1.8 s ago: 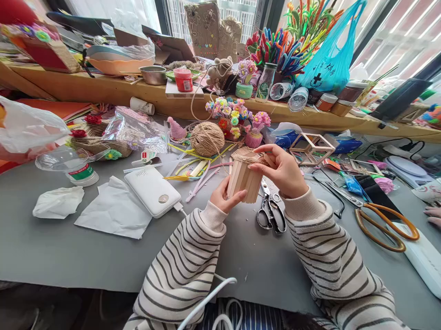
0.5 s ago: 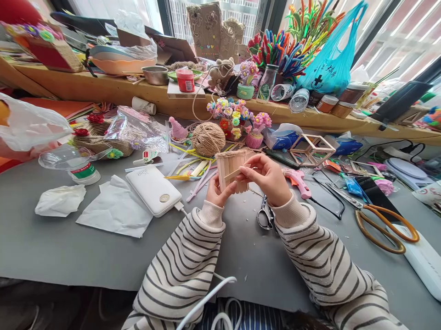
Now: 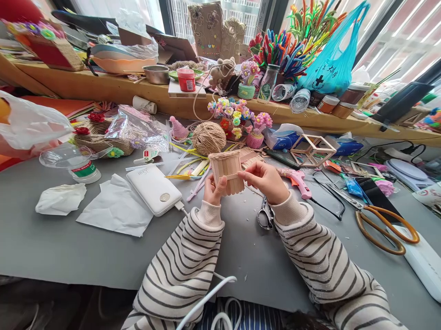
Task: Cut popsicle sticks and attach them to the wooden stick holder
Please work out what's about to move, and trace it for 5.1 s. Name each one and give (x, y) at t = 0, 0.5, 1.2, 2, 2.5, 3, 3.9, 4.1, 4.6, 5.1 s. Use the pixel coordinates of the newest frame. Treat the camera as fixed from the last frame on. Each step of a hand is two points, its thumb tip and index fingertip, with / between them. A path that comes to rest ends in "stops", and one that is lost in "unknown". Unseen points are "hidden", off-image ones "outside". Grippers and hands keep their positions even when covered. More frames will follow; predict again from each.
wooden popsicle stick holder: (229, 172) (226, 173) (228, 172) (224, 173) (227, 175) (227, 175) (226, 162) (229, 158) stops
short cut popsicle stick: (232, 177) (233, 178) (232, 174) (232, 176) (234, 181) (235, 181) (240, 181) stops
right hand: (237, 174)/(246, 176) (240, 175)/(246, 179) (246, 167)/(246, 175) (240, 174)/(241, 176) (237, 179)/(245, 179) (235, 181)/(244, 180) (242, 180)/(250, 177) (245, 181)/(251, 180) (245, 185)/(251, 182) (244, 181)/(250, 178)

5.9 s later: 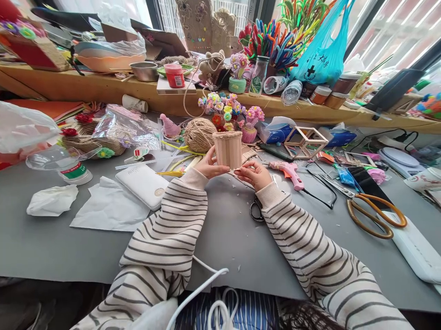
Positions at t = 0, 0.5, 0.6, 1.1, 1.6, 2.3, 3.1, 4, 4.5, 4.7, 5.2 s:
left hand: (229, 170)/(224, 145) (230, 169)/(227, 145) (231, 170)/(229, 148) (232, 171)/(228, 149) (232, 172)/(228, 147) (232, 172)/(228, 148) (233, 171)/(228, 148) (233, 171)/(229, 149) (233, 172)/(229, 149) (232, 172)/(230, 150) (233, 163)/(235, 157)

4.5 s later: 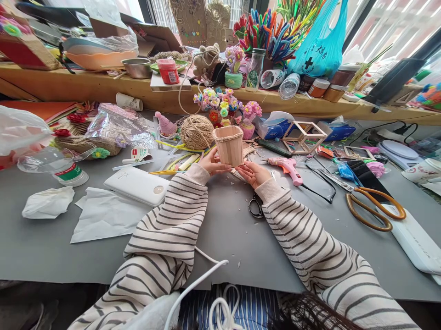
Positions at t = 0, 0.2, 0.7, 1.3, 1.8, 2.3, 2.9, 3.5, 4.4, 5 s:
wooden popsicle stick holder: (229, 147) (230, 147) (227, 145) (231, 155) (234, 162) (235, 159) (235, 159) (237, 159) (236, 161) (230, 159)
short cut popsicle stick: (236, 167) (236, 168) (234, 164) (235, 148) (236, 154) (237, 150) (237, 150) (237, 148) (237, 152) (230, 151)
left hand: (230, 169)/(226, 146) (230, 170)/(227, 147) (231, 160)/(232, 154) (223, 149)/(232, 158) (224, 149)/(234, 162) (234, 159)/(234, 160) (226, 155)/(228, 146) (216, 148)/(217, 146) (227, 154)/(228, 149) (214, 149)/(219, 152)
right hand: (244, 163)/(244, 162) (243, 163)/(245, 162) (239, 163)/(245, 160) (251, 152)/(257, 152) (248, 155)/(252, 155) (250, 153)/(252, 152) (247, 153)/(247, 153) (251, 150)/(253, 152) (252, 155)/(250, 152) (228, 175)/(240, 149)

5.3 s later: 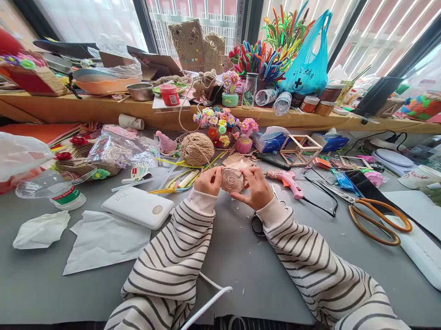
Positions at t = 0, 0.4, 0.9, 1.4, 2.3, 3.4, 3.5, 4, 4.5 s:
wooden popsicle stick holder: (232, 178) (232, 181) (237, 192) (241, 196) (241, 196) (241, 196) (241, 196) (242, 196) (235, 190)
short cut popsicle stick: (232, 169) (238, 165) (251, 164) (235, 179) (239, 180) (238, 186) (239, 187) (238, 185) (237, 192)
left hand: (219, 170)/(222, 167) (234, 197)/(228, 164) (240, 213)/(231, 174) (226, 188)/(234, 176) (227, 209)/(237, 193) (242, 215)/(227, 179) (242, 217)/(228, 178) (241, 215)/(238, 183) (233, 207)/(235, 199)
right hand: (230, 193)/(236, 169) (237, 199)/(239, 168) (257, 165)/(253, 163) (244, 178)/(240, 178) (261, 184)/(247, 169) (263, 201)/(243, 181) (264, 201)/(243, 181) (267, 199)/(243, 181) (257, 190)/(243, 173)

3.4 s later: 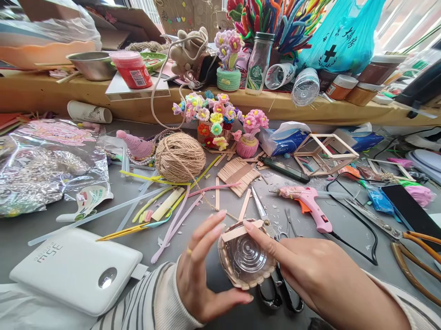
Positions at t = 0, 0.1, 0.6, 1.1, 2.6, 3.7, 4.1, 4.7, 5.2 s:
wooden popsicle stick holder: (247, 254) (247, 254) (248, 254) (237, 250) (230, 245) (230, 241) (228, 230) (222, 220) (234, 237)
short cut popsicle stick: (242, 230) (242, 230) (242, 229) (241, 255) (247, 276) (246, 274) (254, 268) (249, 253) (272, 208)
left hand: (249, 299)/(223, 232) (249, 293)/(225, 223) (246, 281)/(242, 235) (234, 269)/(238, 267) (238, 276)/(252, 287) (235, 273)/(247, 284) (239, 272)/(253, 279) (239, 265)/(246, 263) (231, 264)/(228, 231)
right hand: (281, 257)/(250, 226) (282, 257)/(250, 227) (287, 255)/(251, 227) (278, 262)/(253, 224) (265, 265)/(243, 245) (262, 260)/(263, 258) (267, 250)/(265, 252) (263, 238)/(259, 240) (272, 220)/(264, 221)

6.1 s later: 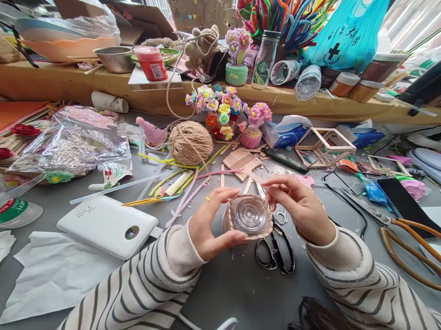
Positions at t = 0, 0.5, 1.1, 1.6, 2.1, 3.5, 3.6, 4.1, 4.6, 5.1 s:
short cut popsicle stick: (260, 190) (248, 179) (249, 178) (288, 153) (302, 145) (269, 202) (268, 211) (269, 209) (268, 216) (268, 226)
long popsicle stick: (223, 175) (223, 175) (223, 175) (223, 175) (221, 169) (255, 226) (248, 230) (248, 231) (250, 233) (250, 240)
left hand: (244, 240)/(242, 194) (239, 199)/(239, 200) (150, 167)/(151, 171) (199, 171)/(184, 176) (220, 183)/(213, 180) (233, 226)/(225, 224) (232, 227)/(227, 226) (233, 238)/(230, 231) (230, 238)/(231, 236) (225, 249)/(232, 245)
right hand: (271, 191)/(263, 186) (254, 259)/(244, 192) (251, 254)/(244, 195) (287, 184)/(279, 169) (293, 176)/(288, 162) (275, 236)/(268, 221) (276, 236)/(267, 228) (275, 236)/(267, 226) (276, 243)/(271, 235) (276, 249)/(274, 243)

